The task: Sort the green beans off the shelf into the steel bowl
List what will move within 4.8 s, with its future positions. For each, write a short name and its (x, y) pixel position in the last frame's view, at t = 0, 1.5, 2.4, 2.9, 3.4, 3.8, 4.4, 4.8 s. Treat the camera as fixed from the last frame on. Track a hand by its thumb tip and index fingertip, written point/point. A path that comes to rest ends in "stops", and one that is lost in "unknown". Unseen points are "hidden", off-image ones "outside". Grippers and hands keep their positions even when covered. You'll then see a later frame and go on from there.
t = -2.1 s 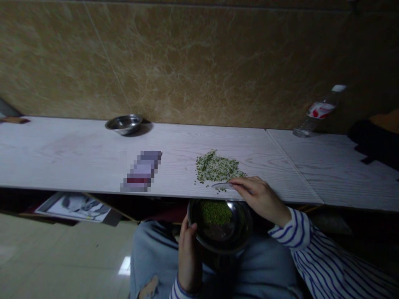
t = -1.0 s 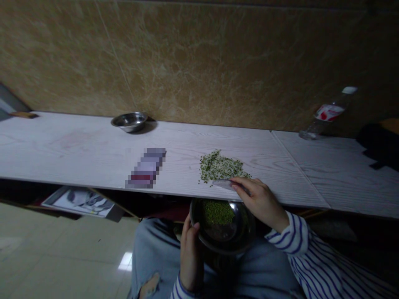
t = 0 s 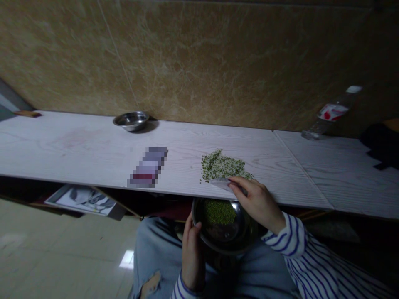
large steel bowl with green beans: (224, 224) (219, 222) (213, 219) (208, 218) (208, 217) (208, 217) (196, 216) (199, 223)
clear plastic scraper: (221, 183) (216, 178) (208, 177) (207, 180) (207, 186) (209, 176) (195, 182) (207, 189)
left hand: (197, 219)/(197, 206) (192, 220)/(193, 207) (187, 216)/(186, 203) (183, 216)/(184, 203) (183, 215)/(183, 202) (183, 215)/(182, 203) (171, 216)/(172, 203) (175, 226)/(177, 211)
right hand: (233, 184)/(226, 180) (224, 179)/(217, 175) (218, 178)/(210, 173) (217, 180)/(210, 176) (218, 187)/(211, 181) (215, 177)/(210, 170) (204, 183)/(198, 177) (218, 189)/(211, 184)

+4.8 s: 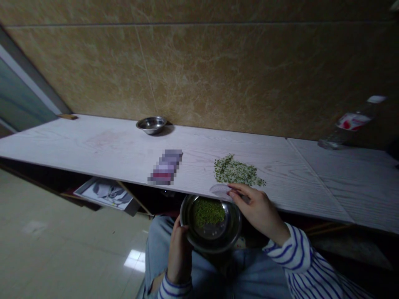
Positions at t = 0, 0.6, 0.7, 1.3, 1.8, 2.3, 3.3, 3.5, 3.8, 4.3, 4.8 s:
large steel bowl with green beans: (211, 223) (226, 227) (229, 228) (226, 227) (221, 225) (227, 226) (225, 222) stops
clear plastic scraper: (221, 191) (257, 186) (254, 185) (229, 156) (212, 158) (218, 173) (233, 172) (237, 176) (222, 186) (232, 184) (227, 182)
left hand: (189, 223)/(190, 209) (204, 228)/(202, 215) (206, 227)/(204, 216) (202, 226)/(199, 214) (197, 226)/(195, 215) (203, 226)/(200, 214) (203, 219)/(199, 208) stops
right hand: (231, 192)/(224, 186) (264, 189)/(260, 182) (262, 189)/(257, 182) (238, 157)/(233, 157) (220, 153)/(214, 154) (228, 167)/(223, 170) (246, 172)/(237, 170) (247, 178)/(238, 172) (232, 188)/(224, 180) (236, 185)/(230, 176) (234, 184)/(228, 177)

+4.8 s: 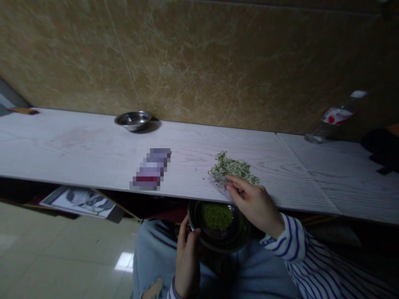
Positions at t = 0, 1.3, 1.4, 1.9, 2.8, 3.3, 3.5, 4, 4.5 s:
clear plastic scraper: (220, 183) (214, 169) (208, 168) (195, 176) (215, 175) (223, 182) (221, 187) (224, 190) (226, 192)
right hand: (228, 185)/(221, 177) (225, 175)/(217, 169) (220, 173)/(214, 169) (203, 168)/(199, 171) (230, 178)/(222, 175) (233, 186)/(225, 181) (234, 190)/(225, 185) (237, 193)/(227, 188) (240, 195)/(231, 190)

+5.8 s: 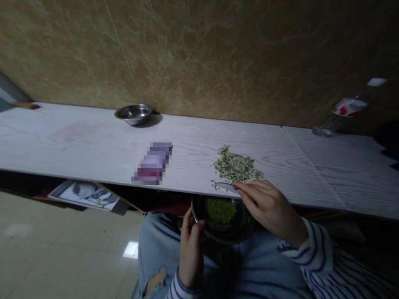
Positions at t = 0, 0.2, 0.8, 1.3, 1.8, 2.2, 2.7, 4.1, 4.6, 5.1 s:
large steel bowl with green beans: (223, 218) (223, 217) (221, 217) (220, 217) (220, 217) (218, 217) (212, 215) (199, 212) (221, 219) (226, 221)
clear plastic scraper: (226, 187) (223, 186) (227, 185) (230, 181) (225, 181) (219, 183) (217, 166) (198, 192) (241, 181) (243, 180)
left hand: (200, 217)/(196, 205) (200, 217)/(195, 205) (198, 217)/(194, 205) (197, 216)/(193, 205) (197, 216)/(192, 205) (195, 217)/(190, 205) (189, 216)/(186, 204) (178, 215)/(178, 210) (198, 217)/(194, 204) (202, 218)/(198, 206)
right hand: (241, 190)/(232, 185) (237, 190)/(227, 185) (241, 189)/(231, 184) (243, 184)/(234, 178) (239, 184)/(229, 179) (233, 186)/(222, 182) (225, 168)/(219, 160) (212, 194)/(201, 191) (255, 185)/(245, 178) (257, 183)/(247, 178)

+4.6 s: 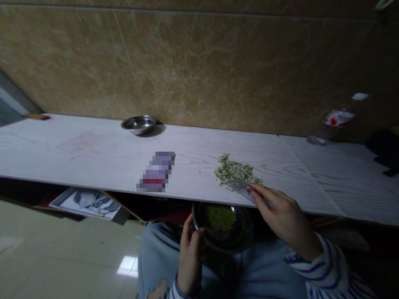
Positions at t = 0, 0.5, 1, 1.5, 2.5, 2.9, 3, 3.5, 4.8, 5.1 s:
large steel bowl with green beans: (223, 227) (227, 229) (229, 229) (230, 229) (229, 229) (231, 229) (232, 229) (233, 230) (233, 229) (225, 228)
clear plastic scraper: (241, 188) (242, 187) (245, 190) (242, 190) (238, 194) (256, 191) (255, 193) (253, 197) (244, 195) (221, 188)
left hand: (201, 224)/(196, 212) (204, 226)/(199, 214) (206, 225)/(202, 213) (206, 225)/(203, 213) (206, 224)/(202, 212) (208, 224)/(203, 212) (208, 224)/(203, 212) (210, 225)/(205, 213) (209, 224)/(203, 211) (204, 225)/(200, 214)
right hand: (254, 192)/(244, 186) (256, 190)/(246, 185) (259, 193)/(249, 187) (256, 194)/(245, 188) (253, 196)/(243, 190) (271, 195)/(261, 188) (270, 197)/(261, 191) (270, 200)/(259, 194) (257, 198)/(246, 192) (233, 189)/(224, 184)

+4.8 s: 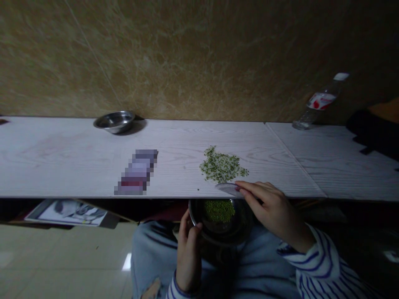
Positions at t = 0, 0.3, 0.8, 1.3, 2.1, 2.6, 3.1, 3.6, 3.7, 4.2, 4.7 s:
large steel bowl with green beans: (221, 221) (213, 221) (213, 221) (226, 224) (227, 221) (229, 222) (230, 223) (230, 223) (231, 223) (235, 223) (236, 224)
clear plastic scraper: (228, 188) (205, 182) (211, 198) (228, 184) (223, 165) (232, 164) (233, 169) (235, 178) (236, 171) (262, 172) (262, 184)
left hand: (196, 220)/(191, 207) (190, 222)/(187, 210) (191, 221)/(187, 208) (202, 222)/(197, 209) (204, 219)/(198, 208) (206, 221)/(199, 208) (206, 221)/(200, 208) (206, 221)/(200, 207) (207, 221)/(201, 207) (212, 221)/(206, 208) (213, 222)/(207, 209)
right hand: (241, 189)/(230, 184) (217, 182)/(208, 178) (229, 197)/(216, 195) (242, 179)/(232, 178) (234, 161)/(225, 161) (243, 164)/(234, 162) (246, 170)/(237, 168) (250, 176)/(240, 176) (253, 175)/(243, 174) (276, 175)/(268, 170) (283, 186)/(270, 183)

